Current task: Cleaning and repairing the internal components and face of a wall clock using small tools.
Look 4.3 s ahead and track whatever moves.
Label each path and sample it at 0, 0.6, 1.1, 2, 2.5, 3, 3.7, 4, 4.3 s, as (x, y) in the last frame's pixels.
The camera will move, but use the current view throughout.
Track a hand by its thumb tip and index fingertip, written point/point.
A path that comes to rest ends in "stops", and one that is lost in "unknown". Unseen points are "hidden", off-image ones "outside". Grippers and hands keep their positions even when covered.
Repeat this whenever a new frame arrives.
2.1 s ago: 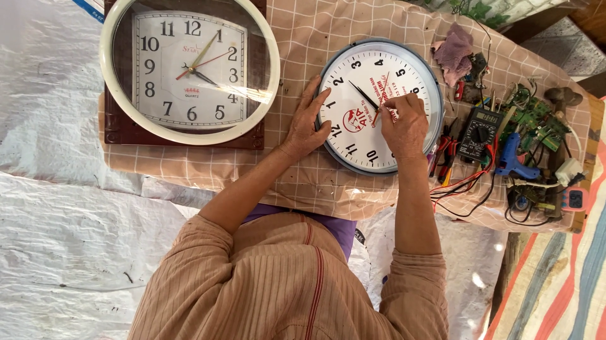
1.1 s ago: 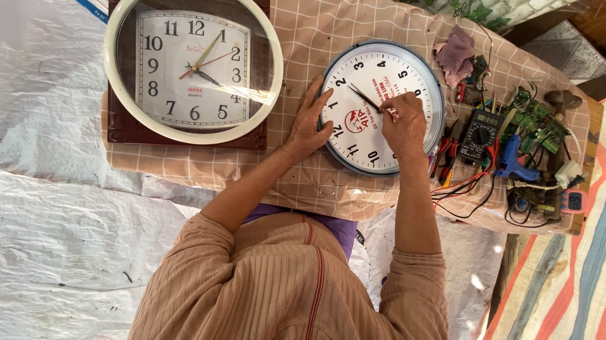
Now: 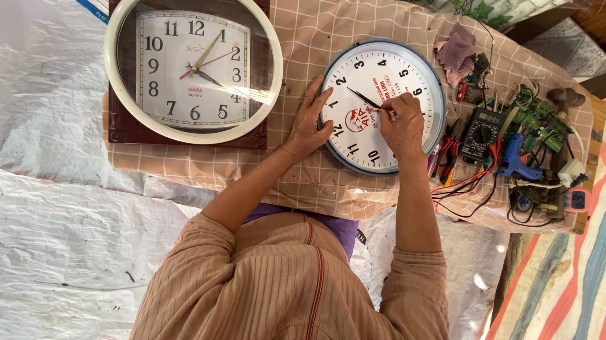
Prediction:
left hand: (330, 121)/(334, 86) (329, 120)/(333, 86) (329, 122)/(333, 86) (329, 121)/(333, 86) (334, 114)/(335, 87) (373, 106)/(371, 107) (375, 104)/(376, 105) (373, 112)/(373, 109) (375, 120)/(375, 107)

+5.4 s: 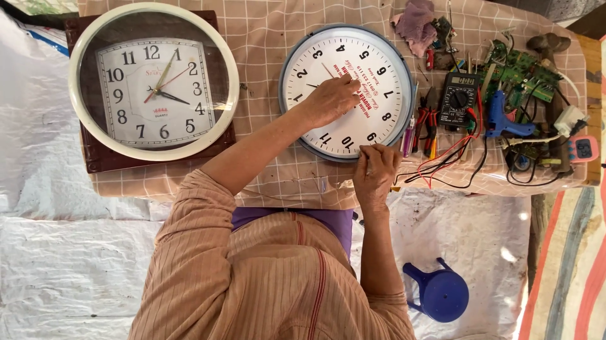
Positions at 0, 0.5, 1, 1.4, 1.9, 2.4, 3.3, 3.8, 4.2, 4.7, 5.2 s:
round blue-rimmed wall clock: (347, 93) (348, 92) (345, 93) (339, 99) (336, 98) (328, 93) (334, 93) stops
thin red second hand: (331, 75) (326, 77) (335, 77) (332, 83) (323, 95) (321, 97) (329, 86) (336, 95) (342, 102) (344, 81) hidden
left hand: (345, 100)/(348, 104) (346, 97)/(350, 100) (314, 99)/(317, 79) (295, 117)/(276, 89) (287, 112)/(270, 83) (285, 94)/(272, 69) (292, 97)/(281, 70) stops
right hand: (362, 154)/(360, 149) (361, 152)/(360, 148) (362, 132)/(363, 127) (345, 98)/(346, 98) (348, 97)/(341, 98) (349, 90)/(354, 94) (351, 95)/(352, 95) (349, 93)/(353, 93) (356, 93)/(351, 88) (354, 93)/(351, 91) (355, 94)/(348, 96)

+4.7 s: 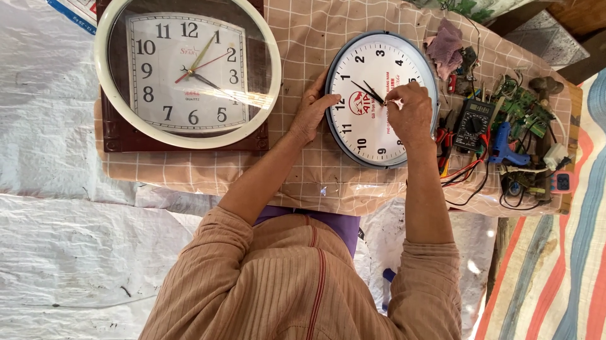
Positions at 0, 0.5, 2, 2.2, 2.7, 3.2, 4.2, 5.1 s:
thin red second hand: (386, 91) hidden (373, 92) (373, 88) (368, 121) (366, 101) stops

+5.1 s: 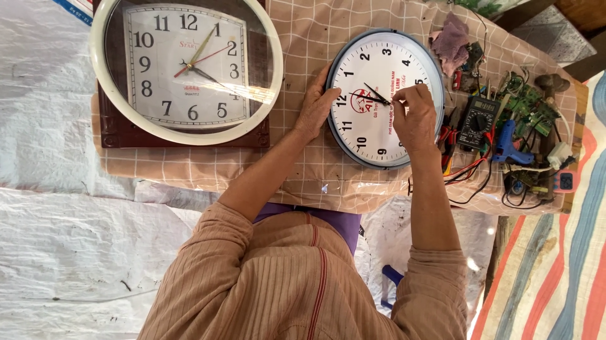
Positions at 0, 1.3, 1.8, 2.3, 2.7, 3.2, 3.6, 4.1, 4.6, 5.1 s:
thin red second hand: (373, 98) (282, 56) (285, 67) stops
long black minute hand: (368, 97) (368, 97) (368, 97) (368, 97) (374, 97) (377, 98) (377, 101) (377, 115) (382, 110) (385, 106)
left hand: (339, 94)/(335, 66) (341, 103)/(336, 89) (334, 99)/(321, 60) (338, 98)/(341, 68) (366, 101)/(364, 96) (369, 96)/(368, 93) (372, 106)/(367, 107) (376, 94)/(383, 93) (371, 93)/(376, 93) (372, 94)/(376, 94)
right hand: (397, 103)/(396, 101) (287, 58)/(287, 55) (387, 106)/(385, 92) (401, 134)/(411, 123) (405, 147)/(422, 139) (405, 148)/(418, 143) (404, 147)/(416, 143) (398, 137)/(407, 135) (386, 124)/(388, 122) (391, 114)/(394, 111)

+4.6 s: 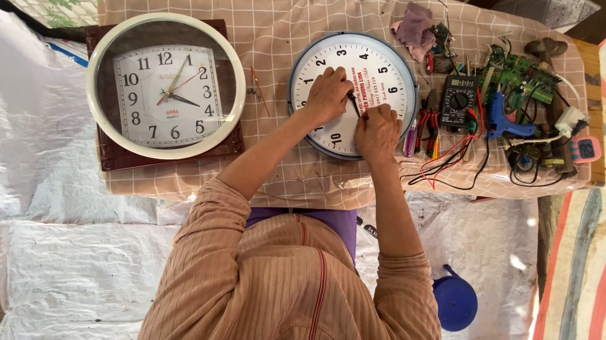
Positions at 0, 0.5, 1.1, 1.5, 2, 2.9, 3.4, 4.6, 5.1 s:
long black minute hand: (357, 109) (359, 104) (357, 103) (359, 93) (349, 88) (296, 96) (266, 101) stops
short black hour hand: hidden hidden hidden hidden hidden (336, 92) (344, 97) (264, 90) (261, 94)
left hand: (344, 95)/(349, 94) (344, 96)/(348, 95) (345, 95)/(347, 96) (344, 96)/(348, 92) (346, 89)/(345, 90) (270, 83)/(274, 83) (334, 91)/(339, 87) (277, 106)/(275, 99) (293, 100)/(289, 87)
right hand: (363, 120)/(365, 118) (367, 110)/(369, 107) (367, 112)/(366, 107) (375, 89)/(371, 90) (364, 88)/(360, 87) (356, 104)/(356, 93) (360, 99)/(356, 96) (367, 141)/(366, 139) (422, 163)/(426, 157)

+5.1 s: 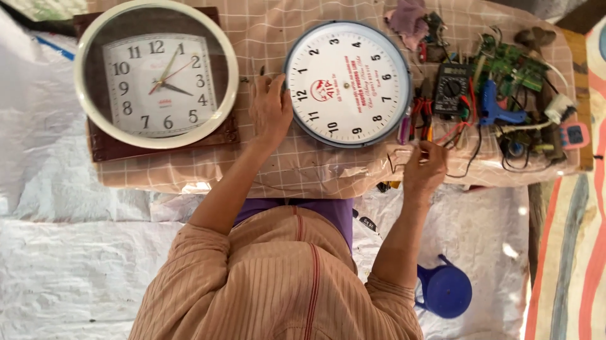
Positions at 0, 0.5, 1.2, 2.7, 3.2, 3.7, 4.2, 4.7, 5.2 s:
red and black pliers: (421, 106) (421, 106) (420, 111) (362, 91) (353, 77) stops
left hand: (288, 91)/(284, 78) (297, 102)/(286, 81) (289, 85)/(281, 66) (349, 110)/(356, 73) (345, 72)/(344, 63) (351, 68)/(351, 41) (353, 68)/(348, 55) (350, 86)/(351, 43) (358, 87)/(346, 25)
right hand: (416, 150)/(420, 145) (418, 137)/(426, 127) (435, 134)/(440, 123) (382, 79)/(380, 85) (362, 66)/(367, 78) (361, 70)/(366, 84) (355, 69)/(363, 83) (355, 69)/(361, 84) (349, 68)/(359, 80)

